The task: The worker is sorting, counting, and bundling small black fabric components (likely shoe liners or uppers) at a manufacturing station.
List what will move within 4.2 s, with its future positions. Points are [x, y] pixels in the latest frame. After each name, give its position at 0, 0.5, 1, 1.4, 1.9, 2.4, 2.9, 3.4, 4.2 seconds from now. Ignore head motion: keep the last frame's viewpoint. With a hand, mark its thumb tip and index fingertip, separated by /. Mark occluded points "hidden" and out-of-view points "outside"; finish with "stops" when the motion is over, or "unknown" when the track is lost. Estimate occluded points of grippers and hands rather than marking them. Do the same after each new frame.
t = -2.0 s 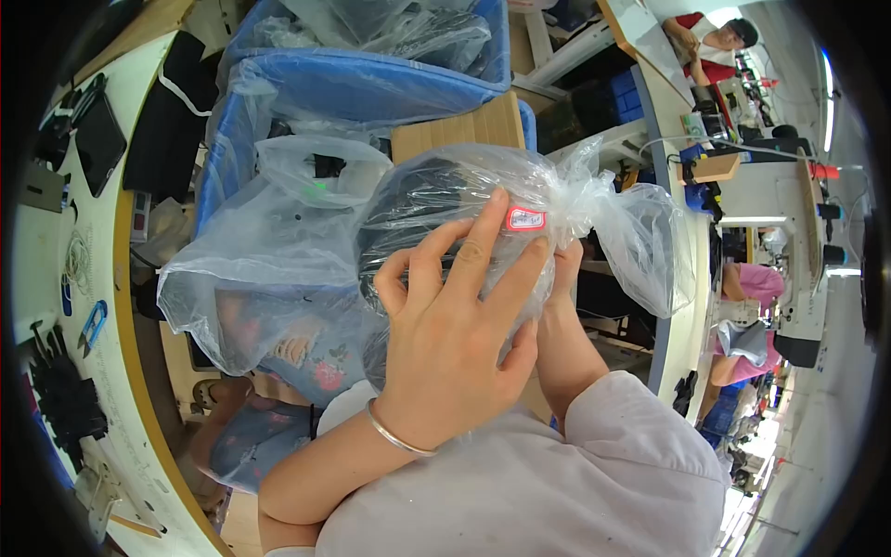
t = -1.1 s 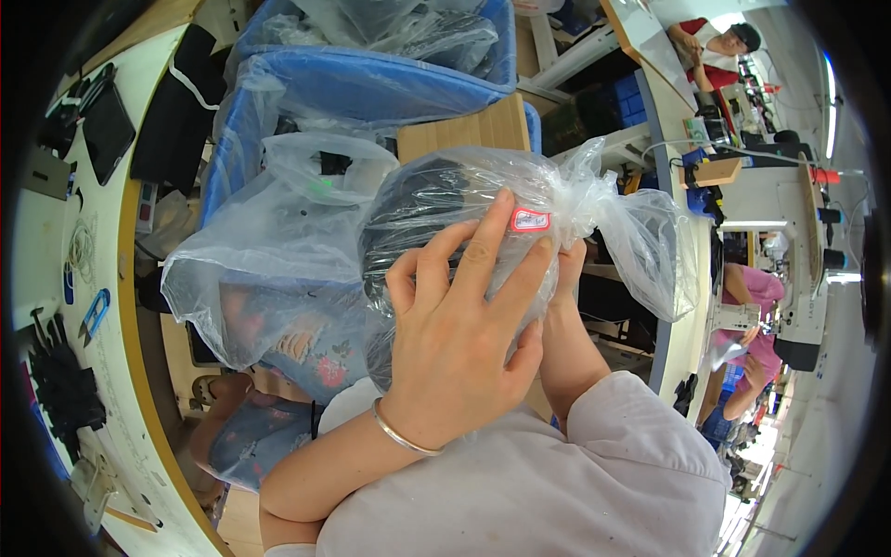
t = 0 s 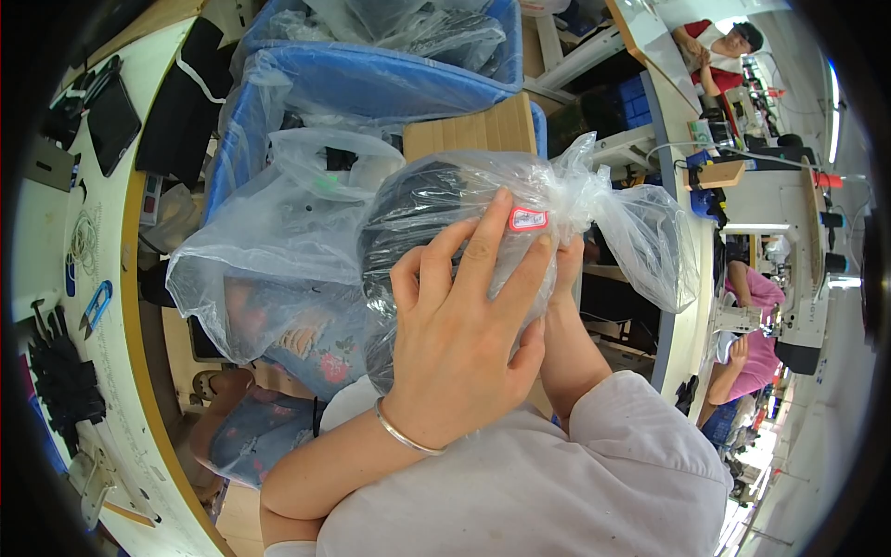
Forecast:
clear plastic bag with red label: [484, 231] [480, 232] [478, 232] [475, 234] [501, 269] [379, 261] [323, 266] [319, 282] [316, 286]
left hand: [519, 330]/[541, 249] [513, 328]/[535, 250] [514, 326]/[532, 250] [514, 328]/[527, 252] [475, 285]/[470, 204] [362, 244]/[365, 238] [322, 275]/[329, 263] [342, 300]/[316, 264] [321, 309]/[307, 269]
right hand: [591, 202]/[548, 182] [563, 207]/[516, 187] [557, 204]/[507, 184] [550, 189]/[498, 173] [530, 153]/[469, 146] [417, 220]/[383, 154] [360, 275]/[361, 263] [346, 276]/[347, 282] [339, 273]/[341, 284]

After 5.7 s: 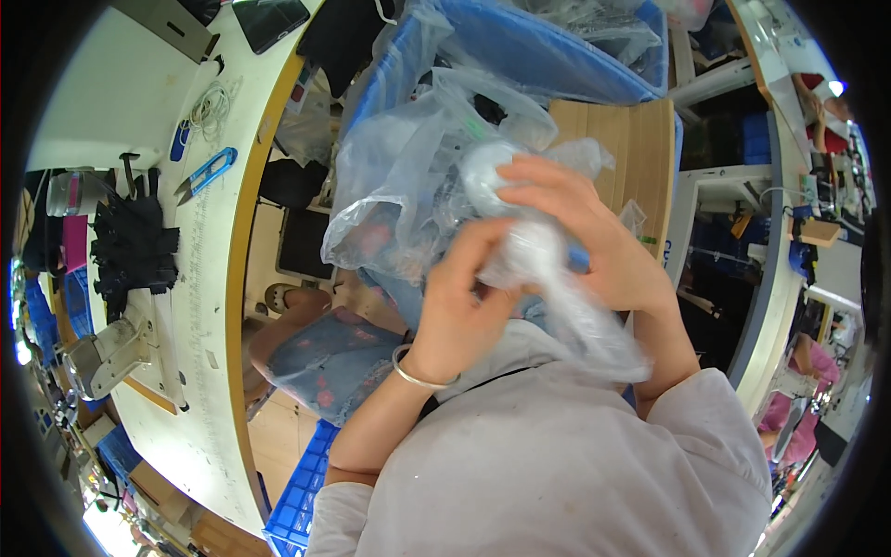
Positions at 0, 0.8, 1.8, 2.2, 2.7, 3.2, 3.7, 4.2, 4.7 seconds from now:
clear plastic bag with red label: [518, 230] [547, 207] [518, 214] [507, 221] [491, 217] [517, 194] [513, 199] [501, 201] [505, 203]
left hand: [520, 278]/[509, 224] [519, 281]/[512, 213] [492, 270]/[470, 228] [435, 246]/[433, 233] [525, 269]/[467, 195] [553, 232]/[533, 202] [526, 230]/[512, 206] [508, 242]/[505, 228] [479, 245]/[497, 213]
right hand: [541, 241]/[517, 206] [538, 225]/[542, 178] [521, 214]/[537, 231] [500, 276]/[543, 246] [510, 241]/[517, 231] [597, 139]/[601, 140] [590, 202]/[629, 143] [521, 220]/[524, 190] [520, 233]/[523, 196]

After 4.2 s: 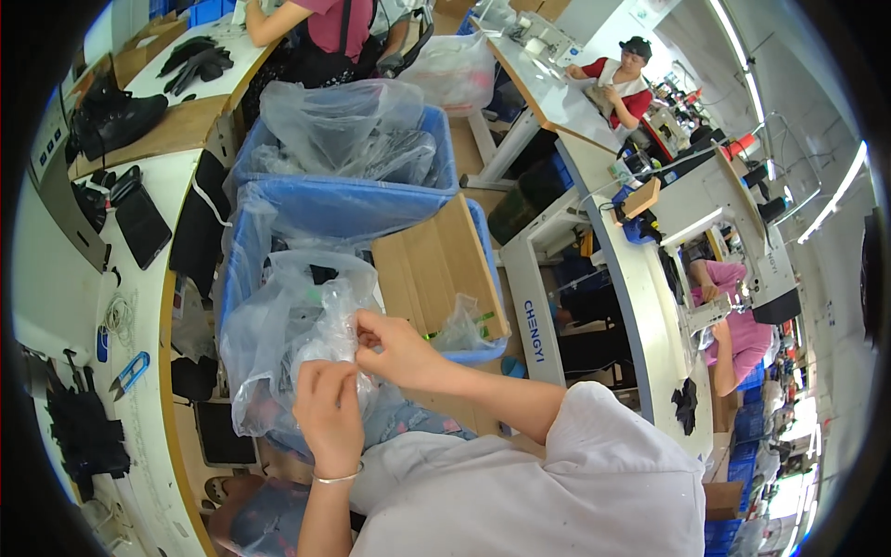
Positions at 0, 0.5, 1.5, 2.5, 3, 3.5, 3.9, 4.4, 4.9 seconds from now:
clear plastic bag with red label: [334, 348] [338, 348] [339, 366] [347, 395] [317, 333] [398, 261] [421, 324] [411, 329] [426, 312]
left hand: [349, 375]/[341, 366] [334, 385]/[334, 358] [357, 398]/[346, 382] [333, 413]/[314, 394] [215, 343]/[206, 317] [349, 222]/[357, 218] [354, 310]/[356, 307] [341, 304]/[349, 314] [384, 315]/[367, 309]
right hand: [356, 355]/[350, 333] [357, 365]/[348, 338] [370, 363]/[361, 342] [406, 360]/[437, 328] [448, 224]/[444, 183] [512, 266]/[496, 260] [489, 343]/[479, 300] [436, 356]/[431, 346] [423, 278]/[421, 274]

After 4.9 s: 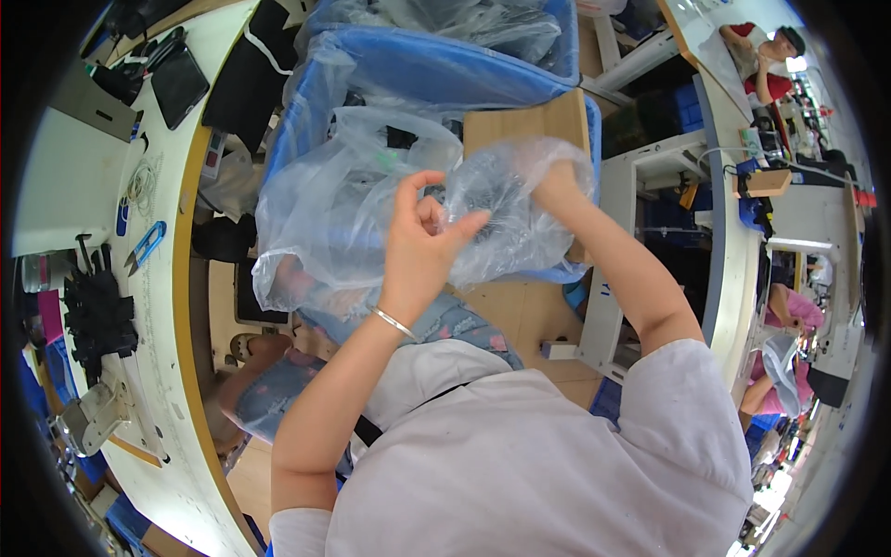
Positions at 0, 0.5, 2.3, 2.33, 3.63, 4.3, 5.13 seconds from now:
clear plastic bag with red label: [512, 209] [507, 198] [467, 198] stops
bundle of black fabric strips: hidden hidden [192, 445] [193, 452] [171, 399] [195, 438] [161, 416]
rubber band: hidden hidden [202, 448] [202, 454] [176, 405] hidden hidden
left hand: [461, 202]/[443, 189] [449, 201]/[445, 185] [213, 469]/[191, 432] [212, 474]/[191, 438] [189, 413]/[183, 387] [214, 473]/[216, 426] [188, 424]/[148, 428]
right hand: [518, 166]/[517, 162] [486, 223]/[479, 215] [196, 434]/[178, 416] [196, 436]/[175, 424] [175, 395]/[174, 388] [106, 206]/[110, 200] [192, 425]/[122, 406]

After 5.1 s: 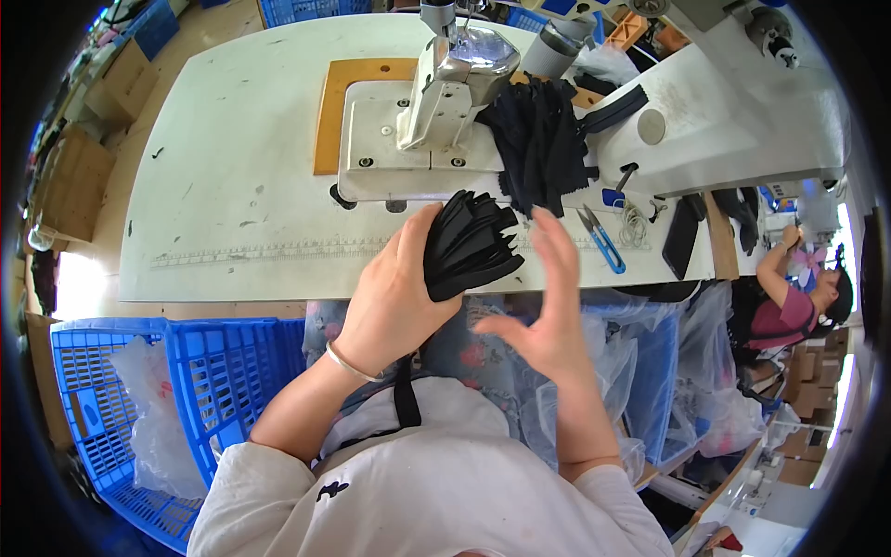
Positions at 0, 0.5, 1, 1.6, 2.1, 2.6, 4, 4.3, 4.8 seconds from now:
bundle of black fabric strips: [462, 248] [443, 271] [420, 225] [416, 223] [415, 226] [436, 241] [394, 224] [388, 221] [388, 230]
smaller stack of black fabric strips: hidden hidden hidden hidden [360, 211] [313, 195] [260, 213] stops
left hand: [454, 288]/[432, 208] [420, 296]/[424, 237] [446, 261]/[425, 212] [429, 278]/[381, 187] [402, 250]/[368, 188] [324, 226]/[308, 190] [415, 261]/[413, 224] [380, 236]/[406, 213] [398, 252]/[401, 215]
right hand: [482, 315]/[529, 227] [454, 309]/[440, 227] [453, 259]/[482, 202] [416, 248]/[445, 186] [428, 237]/[425, 201] [433, 228]/[422, 217] [410, 223]/[421, 208] [431, 212]/[434, 184] [413, 219]/[423, 199]

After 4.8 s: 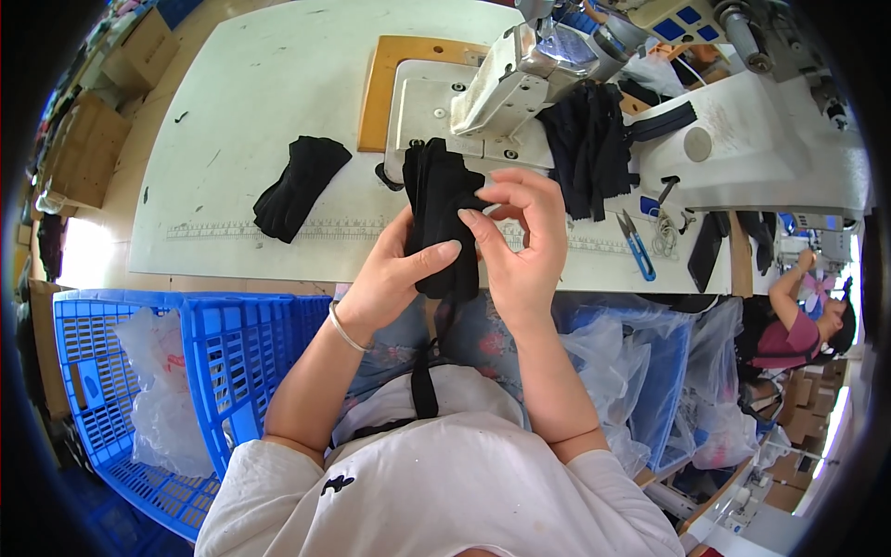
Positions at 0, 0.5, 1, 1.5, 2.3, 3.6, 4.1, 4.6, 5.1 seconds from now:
bundle of black fabric strips: [443, 216] [424, 218] [416, 209] [414, 204] [397, 206] [414, 208] stops
black fabric strip: [466, 230] [465, 233] [514, 235] [513, 228] [528, 214] stops
black fabric strip: hidden hidden hidden hidden [514, 265] [480, 215] [456, 216] [470, 225] [475, 225]
left hand: [453, 240]/[452, 201] [421, 229]/[454, 207] [402, 208]/[442, 196] [404, 203]/[436, 189] [382, 210]/[418, 193] [452, 237]/[443, 207] [454, 232]/[447, 205] [456, 229]/[439, 196] [456, 231]/[441, 197]
right hand: [472, 208]/[486, 189] [476, 208]/[487, 188] [515, 195]/[510, 175] [533, 186]/[533, 169] [535, 270]/[530, 243] [487, 245]/[494, 229] [457, 272]/[473, 240] [487, 256]/[485, 239] [477, 258]/[482, 245]

